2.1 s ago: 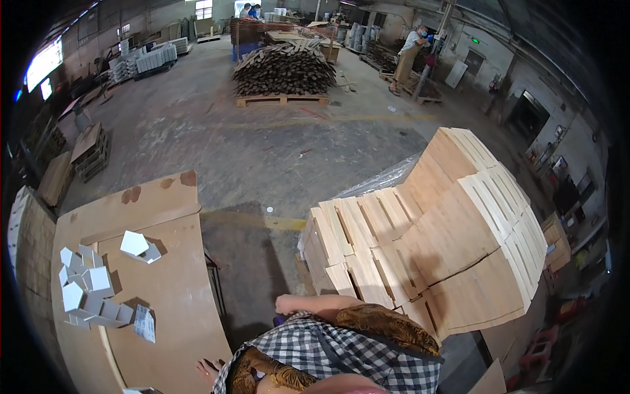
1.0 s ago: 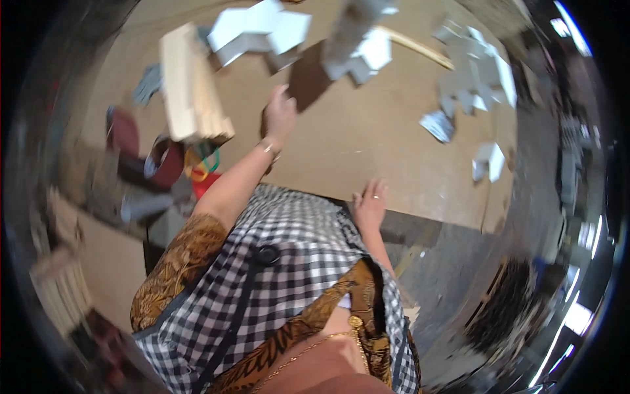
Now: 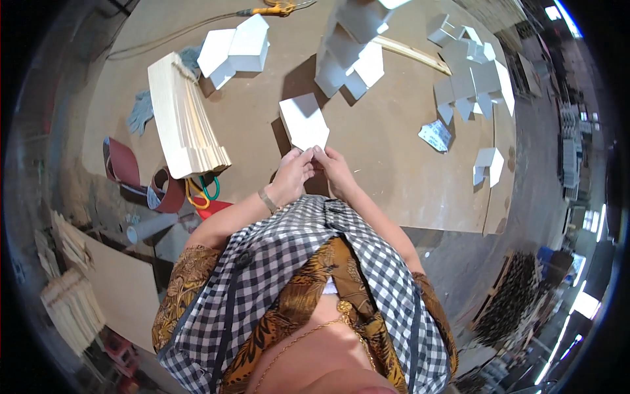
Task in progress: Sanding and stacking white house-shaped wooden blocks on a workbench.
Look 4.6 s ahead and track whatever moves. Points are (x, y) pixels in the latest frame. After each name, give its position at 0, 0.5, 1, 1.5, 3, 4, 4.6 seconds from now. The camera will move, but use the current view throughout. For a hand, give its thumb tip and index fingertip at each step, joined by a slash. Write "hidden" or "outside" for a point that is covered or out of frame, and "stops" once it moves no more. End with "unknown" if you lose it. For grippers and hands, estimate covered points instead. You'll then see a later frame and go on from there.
white house-shaped block: (303, 122) (415, 116) (409, 57) (407, 52) (392, 59) stops
left hand: (308, 149)/(314, 147) (296, 128)/(301, 127) (297, 55)/(301, 55) (319, 43)/(330, 46) (327, 37)/(336, 40) (275, 53)/(281, 58) (245, 67)/(245, 67)
right hand: (319, 152)/(313, 151) (416, 147)/(409, 143) (399, 70)/(393, 69) (391, 71)/(386, 69) (379, 74)/(383, 70) (395, 99)/(393, 96) (383, 80)/(382, 72)

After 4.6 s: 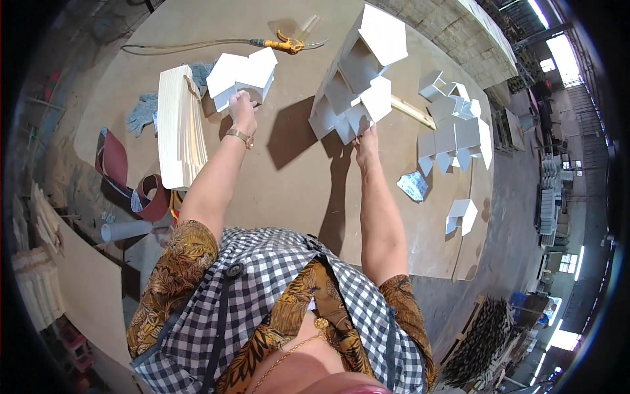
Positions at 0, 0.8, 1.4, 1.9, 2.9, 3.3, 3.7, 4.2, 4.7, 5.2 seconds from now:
white house-shaped block: (257, 74) (262, 69) (260, 64) (264, 74) (349, 214) (414, 200) (438, 139) (395, 97) stops
left hand: (247, 92)/(247, 93) (264, 85)/(263, 88) (268, 63)/(261, 45) (268, 60)/(264, 53) (324, 175)/(329, 168) (273, 171)/(272, 160) (288, 176)/(289, 166) (284, 177)/(285, 166) unknown
right hand: (366, 124)/(366, 117) (359, 149)/(353, 148) (361, 195)/(355, 191) (345, 208)/(339, 204) (355, 221)/(349, 217) (413, 214)/(408, 204) (454, 166)/(447, 155) (414, 106)/(406, 96) (407, 104)/(399, 96) (407, 104)/(399, 98)

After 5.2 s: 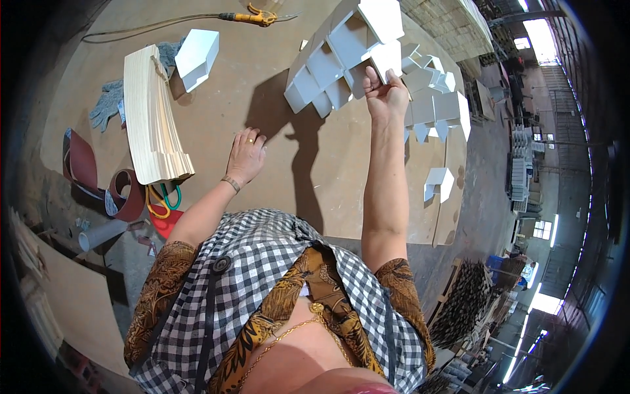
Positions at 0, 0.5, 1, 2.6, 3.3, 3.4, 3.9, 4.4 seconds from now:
white house-shaped block: (197, 59) (197, 59) (197, 59) (320, 146) (334, 170) (356, 183) (436, 77) (400, 38)
left hand: (264, 149)/(262, 138) (262, 149)/(261, 137) (250, 133)/(249, 123) (292, 177)/(302, 171) (295, 182)/(295, 191) (295, 178)/(291, 184) (245, 82)/(252, 78) (285, 20)/(288, 16)
right hand: (391, 73)/(384, 67) (387, 70)/(375, 62) (361, 128)/(350, 125) (303, 167)/(294, 167) (329, 182)/(321, 180) (354, 192)/(346, 187) (461, 101)/(454, 88) (429, 52)/(416, 43)

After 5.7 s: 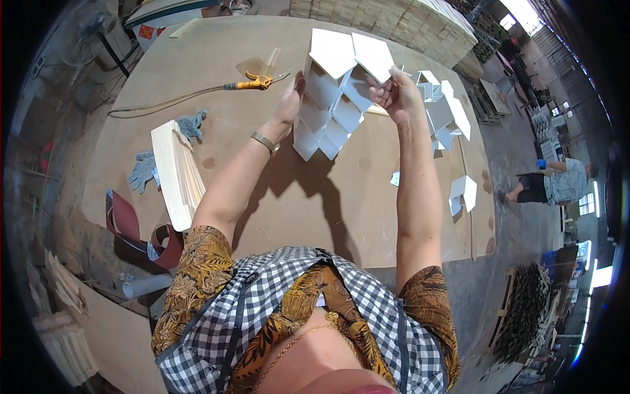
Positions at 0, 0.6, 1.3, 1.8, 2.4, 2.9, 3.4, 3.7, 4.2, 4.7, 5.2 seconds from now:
white house-shaped block: (337, 133) (337, 133) (327, 130) (273, 116) (269, 121) (269, 121) hidden hidden hidden hidden hidden
white house-shaped block: (346, 114) (346, 114) (338, 113) (275, 101) (271, 100) (271, 100) hidden hidden hidden hidden hidden
white house-shaped block: (369, 65) (368, 69) (366, 71) (280, 52) (271, 62) stops
stack of white house-shaped blocks: (321, 91) (321, 91) (311, 90) (240, 88) (230, 92) stops
stack of white house-shaped blocks: (448, 118) (448, 118) (448, 118) (448, 118) (448, 118) (448, 118) (448, 118) (448, 118) (448, 118) (424, 119) (420, 122)
sandpaper sheet with blue-printed back: (395, 179) (395, 179) (395, 179) (395, 179) (395, 179) (395, 179) (395, 179) (405, 173) (429, 197) (421, 195) (417, 198)
left hand: (303, 79)/(302, 74) (284, 126)/(288, 130) (284, 125)/(291, 125) (225, 120)/(237, 121) (235, 152)/(239, 148) (296, 181)/(299, 175) (360, 179)/(358, 171) (383, 163)/(382, 156) (413, 185)/(410, 181) (390, 140)/(387, 139) (388, 140)/(385, 141)
right hand: (394, 69)/(379, 73) (372, 141)/(360, 144) (343, 134)/(335, 134) (290, 125)/(283, 124) (295, 168)/(288, 170) (347, 227)/(340, 226) (368, 224)/(363, 222) (400, 217)/(399, 212) (410, 206)/(411, 191) (411, 209)/(410, 197) (409, 213)/(407, 201)

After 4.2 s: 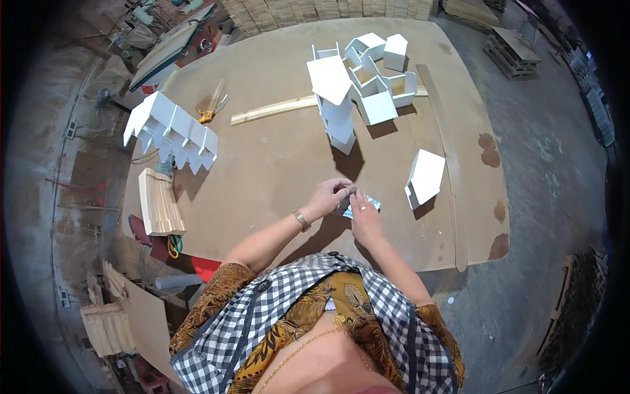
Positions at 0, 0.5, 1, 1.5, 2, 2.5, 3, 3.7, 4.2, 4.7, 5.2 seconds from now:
stack of white house-shaped blocks: (335, 100) (326, 99) (322, 106) (323, 107) (318, 111) (312, 113) (275, 139) (252, 195) (257, 189) (270, 185) (275, 185)
sandpaper sheet with blue-printed back: (361, 205) (371, 199) (369, 201) (365, 203) (361, 205) (360, 206) (357, 205) (351, 205) (321, 189) (274, 162) (284, 150)
left hand: (346, 188)/(348, 183) (321, 135)/(323, 134) (315, 135)/(321, 137) (319, 134)/(327, 133) (318, 136)/(323, 133) (317, 140)/(316, 137) (287, 163)/(287, 158) (262, 212)/(266, 206) (218, 196)/(220, 189) (254, 166)/(254, 149) (260, 166)/(259, 150)
right hand: (355, 216)/(354, 196) (368, 219)/(364, 203) (362, 225)/(360, 209) (357, 226)/(357, 211) (354, 228)/(353, 213) (356, 230)/(353, 213) (358, 227)/(355, 210) (359, 221)/(353, 206) (329, 207)/(324, 185) (275, 191)/(266, 168) (281, 179)/(270, 158)

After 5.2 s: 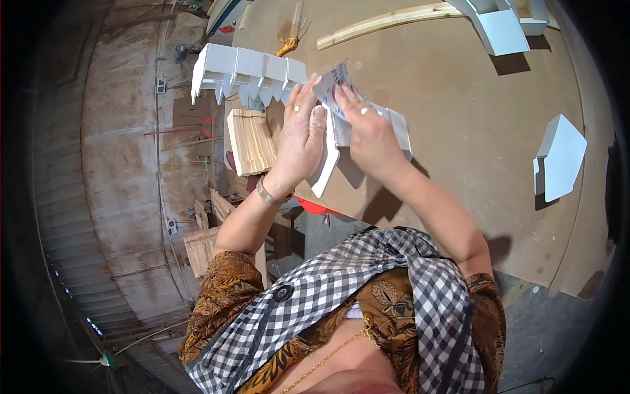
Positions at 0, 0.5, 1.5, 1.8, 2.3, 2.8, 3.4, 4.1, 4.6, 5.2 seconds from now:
stack of white house-shaped blocks: (352, 133) (347, 140) (354, 138) (356, 137) (354, 138) (350, 141) (354, 140) (342, 137) (351, 146) (345, 134)
sandpaper sheet with blue-printed back: (337, 89) (332, 88) (361, 97) (375, 173) (423, 82) (389, 134) (403, 159) (370, 117) (375, 124) (455, 132)
right hand: (363, 123)/(341, 92) (358, 119)/(335, 91) (385, 127)/(371, 99) (392, 195)/(375, 172) (427, 101)/(413, 81) (403, 167)/(395, 145) (407, 181)/(397, 163) (390, 144)/(370, 115) (392, 144)/(369, 113) (460, 151)/(452, 122)

